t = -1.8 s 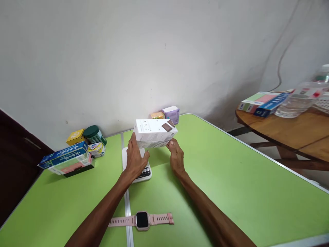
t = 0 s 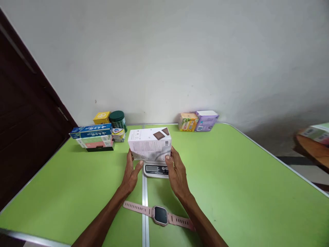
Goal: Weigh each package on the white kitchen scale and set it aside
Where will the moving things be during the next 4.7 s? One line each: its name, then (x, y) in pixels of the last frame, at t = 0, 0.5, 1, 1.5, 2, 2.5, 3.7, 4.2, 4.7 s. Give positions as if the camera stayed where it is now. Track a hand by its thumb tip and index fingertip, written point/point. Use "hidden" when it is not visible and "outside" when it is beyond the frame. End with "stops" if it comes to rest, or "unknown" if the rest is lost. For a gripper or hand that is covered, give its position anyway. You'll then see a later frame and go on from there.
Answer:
white carton with brown squares: (150, 144) (93, 158) (84, 151) stops
small orange tissue pack: (188, 122) (188, 122) (188, 122) (188, 122) (191, 120) (189, 125) (157, 144) stops
left hand: (141, 160)/(133, 146) (92, 170)/(79, 162) (87, 161)/(74, 156) (142, 147)/(129, 132) (193, 125)/(183, 112) (190, 131)/(185, 122) (135, 144)/(136, 143) (135, 149)/(134, 147) (161, 151)/(153, 136)
right hand: (167, 155)/(167, 142) (100, 168)/(108, 151) (88, 169)/(98, 149) (194, 147)/(195, 141) (191, 130)/(199, 123) (194, 130)/(193, 127) (183, 153)/(181, 150) (185, 154)/(181, 150) (166, 156)/(166, 145)

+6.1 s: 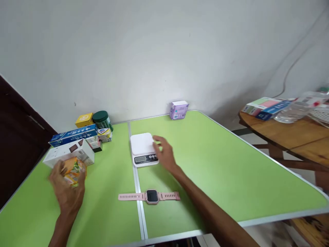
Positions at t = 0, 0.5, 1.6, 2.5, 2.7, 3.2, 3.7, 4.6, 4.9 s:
purple and white soft pack: (179, 110) (179, 110) (165, 120) (143, 138) (143, 138) (143, 138) (141, 139) (94, 164) (91, 166)
left hand: (85, 169)/(59, 160) (170, 126)/(162, 115) (168, 127)/(161, 114) (119, 149)/(116, 144) (121, 149)/(118, 144) (125, 150)/(121, 145) (144, 154)/(130, 140) (99, 180)/(85, 171) (93, 181)/(82, 173)
right hand: (154, 144)/(152, 138) (187, 122)/(188, 118) (173, 131)/(169, 125) (164, 151)/(161, 145) (166, 150)/(162, 146) (165, 150)/(162, 147) (151, 154)/(151, 142) (107, 178)/(104, 165) (103, 180)/(101, 166)

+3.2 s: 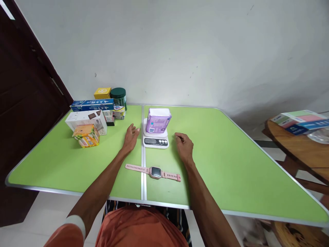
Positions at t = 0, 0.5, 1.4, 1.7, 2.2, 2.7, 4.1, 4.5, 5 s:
small orange tissue pack: (86, 135) (86, 135) (86, 135) (86, 135) (83, 137) (78, 146) (156, 118) (155, 121) (155, 121)
purple and white soft pack: (158, 121) (157, 121) (108, 134) (106, 135) (103, 133) stops
left hand: (139, 128)/(134, 123) (158, 135)/(145, 120) (111, 148)/(99, 138) (106, 147)/(96, 139) (93, 144)/(72, 138) (89, 150)/(73, 148) (163, 125)/(150, 118) (141, 123)/(135, 120) (138, 125)/(133, 123)
right hand: (177, 137)/(174, 134) (162, 137)/(165, 126) (118, 148)/(116, 137) (115, 149)/(113, 137) (107, 163)/(102, 153) (92, 170)/(90, 150) (162, 130)/(162, 119) (173, 133)/(170, 126) (173, 133)/(172, 126)

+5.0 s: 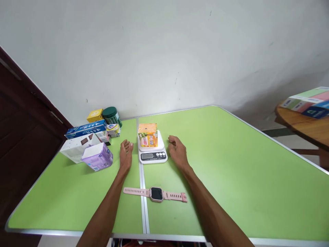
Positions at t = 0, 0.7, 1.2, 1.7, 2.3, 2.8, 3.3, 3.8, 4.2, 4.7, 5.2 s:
small orange tissue pack: (148, 135) (153, 129) (185, 113) (180, 108) stops
purple and white soft pack: (98, 156) (98, 156) (98, 156) (98, 156) (98, 156) (97, 158) (134, 137) (152, 135) (152, 135) (151, 134) (204, 125)
left hand: (131, 143)/(128, 141) (152, 134)/(152, 124) (183, 119)/(180, 111) (181, 113)/(176, 106) (149, 142)/(143, 127) (90, 163)/(93, 160) (133, 148)/(130, 141) (132, 139)/(131, 135) (126, 139)/(128, 138) (149, 140)/(140, 123) (197, 135)/(192, 123)
right hand: (169, 144)/(167, 137) (156, 135)/(156, 122) (187, 117)/(187, 107) (183, 111)/(184, 110) (158, 125)/(157, 121) (100, 165)/(102, 147) (137, 146)/(139, 128) (164, 136)/(166, 128) (173, 134)/(169, 137) (150, 145)/(162, 127) (189, 131)/(220, 123)

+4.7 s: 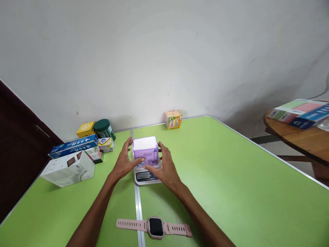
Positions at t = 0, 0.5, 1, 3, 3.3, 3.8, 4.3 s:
white carton with brown squares: (68, 169) (68, 169) (68, 169) (106, 150) (141, 145) (144, 147) (144, 147)
purple and white soft pack: (145, 152) (199, 140) (193, 117) (189, 113) stops
left hand: (143, 159)/(133, 139) (193, 151)/(188, 138) (174, 154)/(173, 139) (92, 170)/(96, 163) (128, 160)/(126, 153) (114, 161)/(117, 157) (123, 159)/(118, 152)
right hand: (144, 164)/(157, 143) (185, 146)/(215, 138) (185, 119)/(205, 118) unknown

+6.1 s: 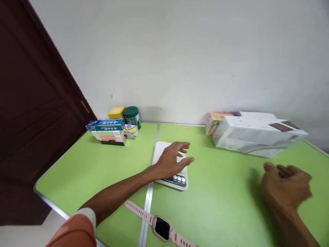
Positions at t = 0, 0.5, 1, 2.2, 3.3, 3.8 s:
long blue toothpaste box: (106, 125) (106, 125) (105, 127) (169, 154) (261, 167) (260, 156)
left hand: (193, 159)/(191, 145) (91, 135)/(84, 133) (88, 128)/(90, 126) (138, 156)/(139, 149) (243, 177)/(211, 152) (247, 172)/(212, 147)
right hand: (263, 160)/(279, 161) (138, 140)/(143, 133) (114, 132)/(124, 122) (195, 176)/(197, 163) (305, 191)/(308, 171) (291, 177)/(310, 167)

